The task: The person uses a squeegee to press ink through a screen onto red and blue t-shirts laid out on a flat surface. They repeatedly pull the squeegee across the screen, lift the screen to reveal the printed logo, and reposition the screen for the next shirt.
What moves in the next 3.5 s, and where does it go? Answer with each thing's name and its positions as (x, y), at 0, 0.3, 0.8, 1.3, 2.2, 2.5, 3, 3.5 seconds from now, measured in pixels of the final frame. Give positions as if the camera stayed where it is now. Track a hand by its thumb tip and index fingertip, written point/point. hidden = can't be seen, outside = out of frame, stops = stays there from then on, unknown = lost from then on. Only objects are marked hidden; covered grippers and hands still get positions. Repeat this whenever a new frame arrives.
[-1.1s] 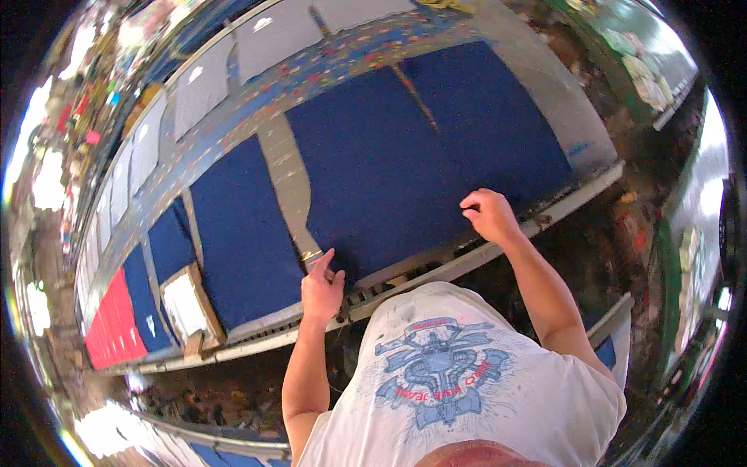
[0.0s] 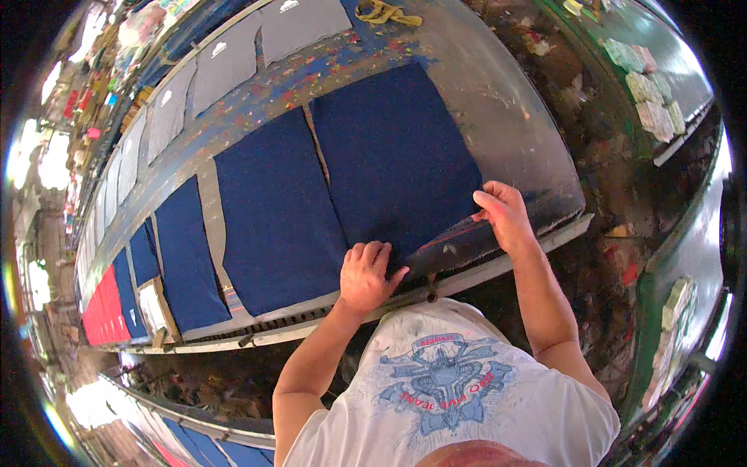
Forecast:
navy blue fabric panel: (394, 161) (385, 123) (347, 30) (404, 143) (407, 164) stops
left hand: (397, 266)/(389, 245) (320, 206)/(317, 189) (210, 101)/(203, 83) (341, 244)/(345, 235) (363, 269)/(360, 259) (363, 271)/(355, 258) (466, 186)/(452, 145) (499, 190)/(488, 150)
right hand: (474, 192)/(478, 201) (465, 108)/(467, 114) outside (494, 191)/(488, 169) (499, 218)/(495, 210) (497, 221)/(498, 216) (500, 220)/(501, 214) (524, 198)/(522, 188)

